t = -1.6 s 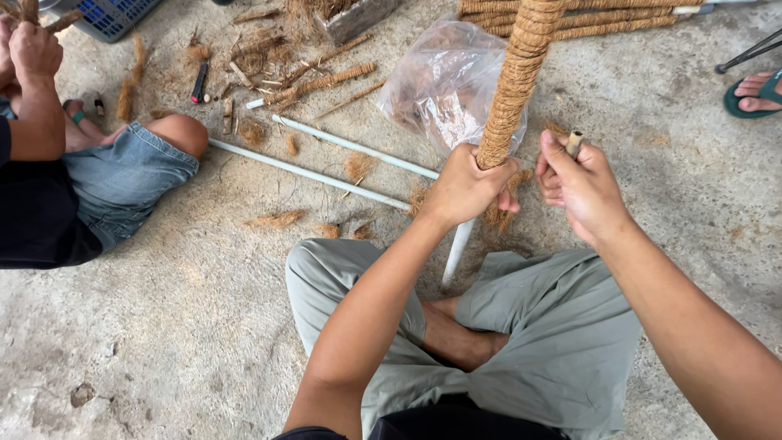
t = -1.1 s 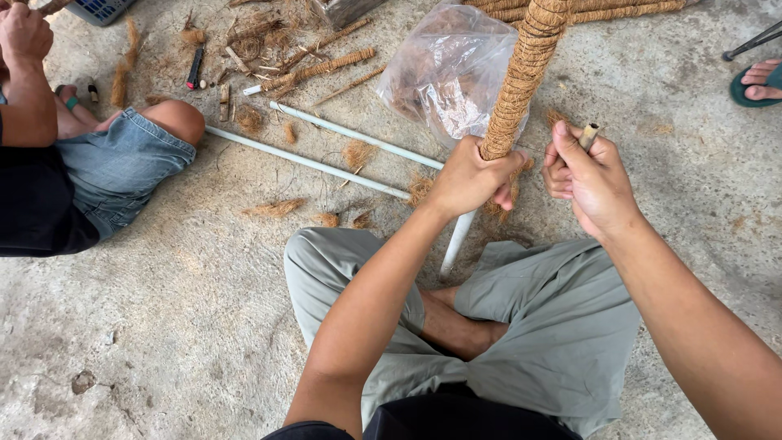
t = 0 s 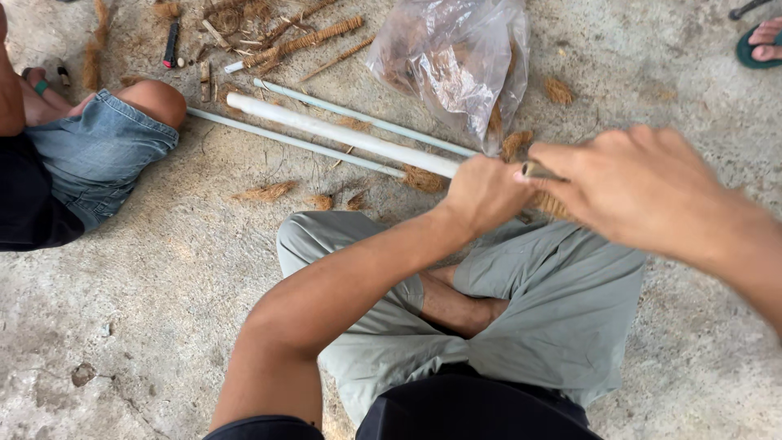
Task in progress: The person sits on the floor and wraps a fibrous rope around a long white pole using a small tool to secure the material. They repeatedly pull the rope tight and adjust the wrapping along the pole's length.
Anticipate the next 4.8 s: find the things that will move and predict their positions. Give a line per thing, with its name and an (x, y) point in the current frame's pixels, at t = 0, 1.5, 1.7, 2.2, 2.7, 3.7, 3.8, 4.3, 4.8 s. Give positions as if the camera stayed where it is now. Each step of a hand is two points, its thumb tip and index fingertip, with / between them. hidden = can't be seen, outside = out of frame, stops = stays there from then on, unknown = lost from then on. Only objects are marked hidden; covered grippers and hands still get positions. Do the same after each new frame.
white pole wrapped in coir fiber: (507, 187) (464, 149) (461, 110) (502, 81) (474, 109) (499, 93) (513, 103) (539, 250) (526, 279)
small bamboo tube tool with black thread: (539, 172) (470, 172) (492, 158) (598, 95) (555, 113) (495, 198) (494, 204) (561, 187) (550, 215)
left hand: (521, 188)/(512, 193) (475, 142)/(468, 139) (474, 110)/(470, 98) (533, 85)/(522, 105) (498, 113)/(497, 135) (504, 106)/(485, 108) (504, 120)/(492, 119) (526, 241)/(514, 245) (512, 261)/(502, 252)
right hand: (538, 184)/(552, 181) (473, 155)/(469, 170) (482, 125)/(486, 143) (567, 93)/(563, 125) (527, 114)/(529, 140) (482, 203)/(503, 203) (488, 208)/(499, 195) (540, 203)/(561, 211) (527, 226)/(552, 247)

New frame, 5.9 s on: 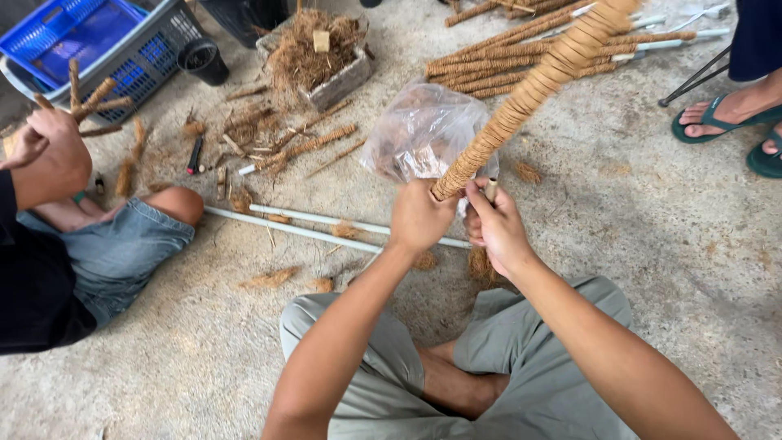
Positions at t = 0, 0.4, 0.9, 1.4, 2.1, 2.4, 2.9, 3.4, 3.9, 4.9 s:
white pole wrapped in coir fiber: (446, 188) (456, 187) (459, 201) (486, 171) (497, 165) (498, 164) (504, 150) (511, 154) (511, 158) (507, 191)
small bamboo tube tool with black thread: (490, 191) (512, 189) (511, 196) (500, 183) (496, 182) (509, 179) (487, 186) (492, 187) (465, 192) (431, 183)
left hand: (455, 194)/(447, 197) (482, 202)/(475, 213) (440, 176)/(471, 184) (458, 194)/(458, 159) (478, 195)/(476, 177) (484, 194)/(479, 177) (500, 190)/(479, 170) (503, 191)/(480, 179) (483, 191)/(471, 200) (450, 173)/(433, 213)
right hand: (473, 189)/(469, 199) (493, 185)/(485, 196) (490, 189)/(487, 199) (498, 200)/(502, 175) (500, 186)/(501, 178) (500, 182)/(504, 180) (492, 166)/(497, 154) (491, 166)/(485, 168) (492, 167)/(486, 168) (499, 170)/(495, 173)

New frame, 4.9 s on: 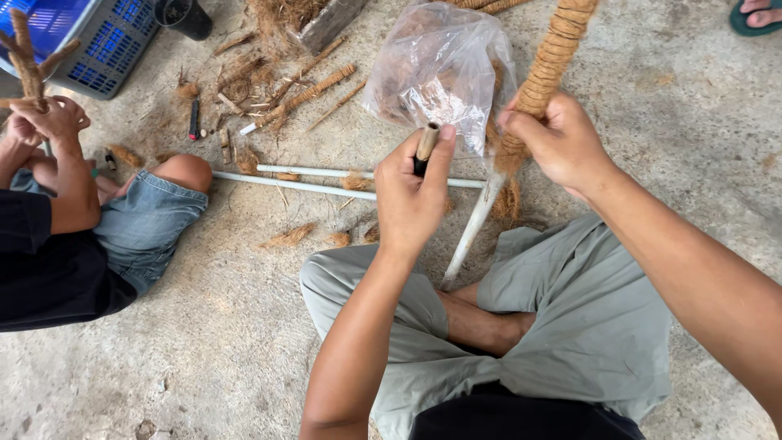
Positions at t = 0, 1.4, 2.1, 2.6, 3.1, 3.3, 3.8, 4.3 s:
white pole wrapped in coir fiber: (514, 144) (443, 127) (430, 106) (513, 124) (541, 139) (508, 177) (490, 200) (483, 207)
small bamboo tube tool with black thread: (425, 148) (431, 216) (437, 199) (479, 178) hidden hidden hidden (495, 235)
left hand: (444, 134)/(431, 180) (443, 203)/(442, 226) (447, 207)/(440, 191) (485, 216)/(470, 200) (448, 193)/(442, 186) (433, 240)/(421, 239) (483, 316)/(471, 328) (492, 295)/(485, 303)
right hand: (504, 121)/(500, 125) (466, 169)/(464, 149) (424, 205)/(429, 207) (472, 182)/(483, 189) (587, 165)/(573, 187) (551, 181)/(532, 196) (475, 230)/(472, 243) (471, 238)/(476, 243)

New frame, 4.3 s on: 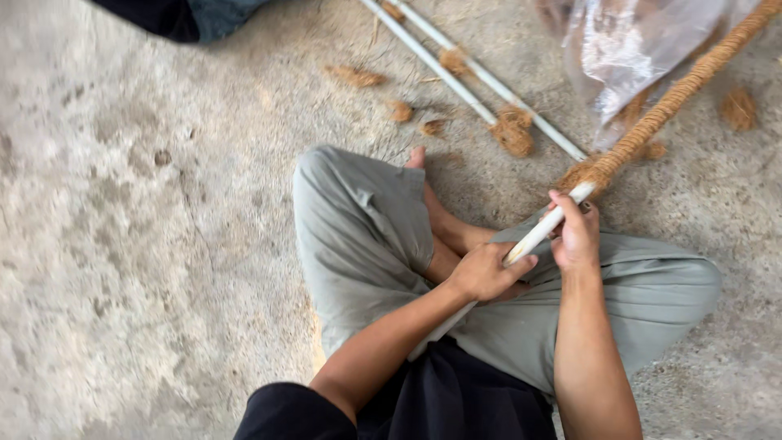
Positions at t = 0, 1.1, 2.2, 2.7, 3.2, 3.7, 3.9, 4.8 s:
white pole wrapped in coir fiber: (598, 175) (626, 216) (667, 213) (598, 195) (558, 180) (559, 176) (550, 176) (553, 181)
small bamboo tube tool with black thread: (584, 209) (607, 253) (639, 246) (582, 219) (537, 210) (540, 205) (526, 208) (528, 216)
left hand: (532, 264)/(520, 263) (454, 187)/(437, 181) (424, 269)/(401, 253) (442, 267)/(433, 265) (450, 262)/(436, 265) (447, 261)/(432, 262) (448, 260)/(432, 262) (442, 258)/(428, 260)
right hand: (556, 196)/(558, 204) (576, 233)/(581, 235) (606, 220)/(607, 230) (555, 204)/(552, 212) (518, 195)/(517, 220) (522, 189)/(512, 212) (515, 191)/(505, 214) (514, 197)/(501, 217)

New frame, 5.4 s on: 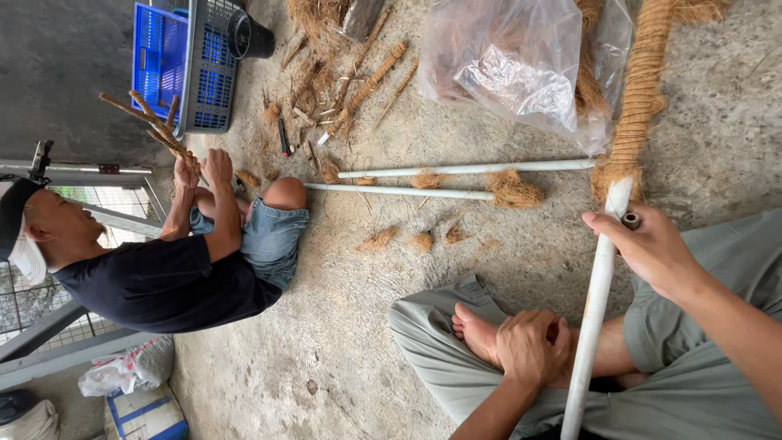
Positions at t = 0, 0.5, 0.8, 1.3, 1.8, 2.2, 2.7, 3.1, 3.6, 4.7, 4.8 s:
white pole wrapped in coir fiber: (623, 167) (621, 168) (620, 166) (613, 163) (605, 164) (603, 165) (608, 160) (620, 159) (618, 145) (647, 126) (653, 123)
small bamboo tube tool with black thread: (631, 221) (626, 221) (626, 222) (620, 215) (613, 214) (612, 217) (613, 214) (624, 217) (624, 203) (655, 180) (661, 180)
left hand: (564, 323)/(552, 329) (565, 324)/(554, 332) (563, 323)/(551, 330) (563, 322)/(551, 328) (565, 319)/(554, 326) (566, 317)/(553, 328) (567, 318)/(555, 326) (567, 319)/(554, 327) (572, 313)/(559, 322) (581, 309)/(570, 316) (581, 307)/(569, 316)
right hand: (592, 221)/(593, 232) (583, 221)/(593, 238) (586, 223)/(594, 237) (579, 219)/(594, 238) (574, 216)/(582, 230) (573, 218)/(585, 233) (572, 214)/(588, 235) (583, 212)/(592, 235) (586, 197)/(595, 219) (612, 178)/(614, 195) (618, 176)/(621, 193)

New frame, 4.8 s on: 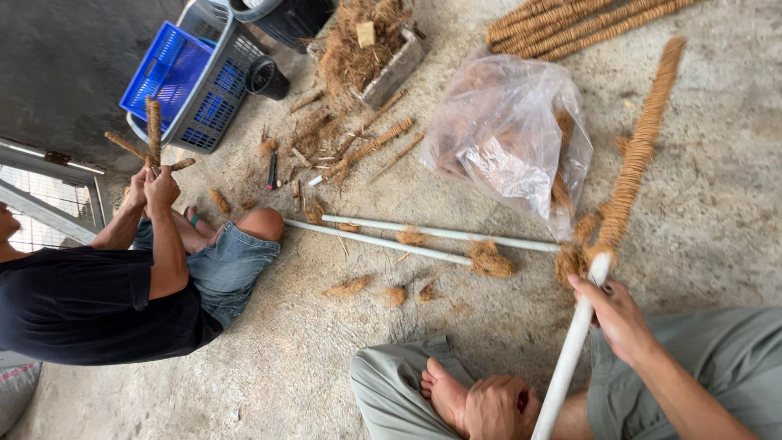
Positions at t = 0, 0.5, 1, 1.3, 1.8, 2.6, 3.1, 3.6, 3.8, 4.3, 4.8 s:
white pole wrapped in coir fiber: (605, 244) (625, 246) (657, 238) (660, 236) (631, 225) (511, 258) (463, 267) (463, 298) (464, 304) (478, 316) (463, 317)
small bamboo tube tool with black thread: (607, 291) hidden hidden hidden (645, 264) (526, 306) (533, 330) (557, 327) (569, 317) (579, 314) (585, 310)
left hand: (531, 393)/(519, 400) (533, 392)/(523, 397) (541, 397)/(530, 401) (544, 393)/(533, 398) (537, 359)/(533, 363) (513, 222)/(521, 224) (478, 252)/(473, 257) (477, 283)/(471, 287) (479, 283)/(473, 293) (503, 306)/(494, 316) (486, 305)/(471, 314)
right hand: (575, 280)/(575, 295) (593, 276)/(591, 285) (633, 258)/(635, 280) (634, 255)/(638, 279) (607, 257)/(618, 277) (498, 308)/(508, 318) (500, 323)/(522, 345) (525, 321)/(550, 343) (539, 312)/(558, 327) (548, 308)/(573, 329) (552, 300)/(583, 323)

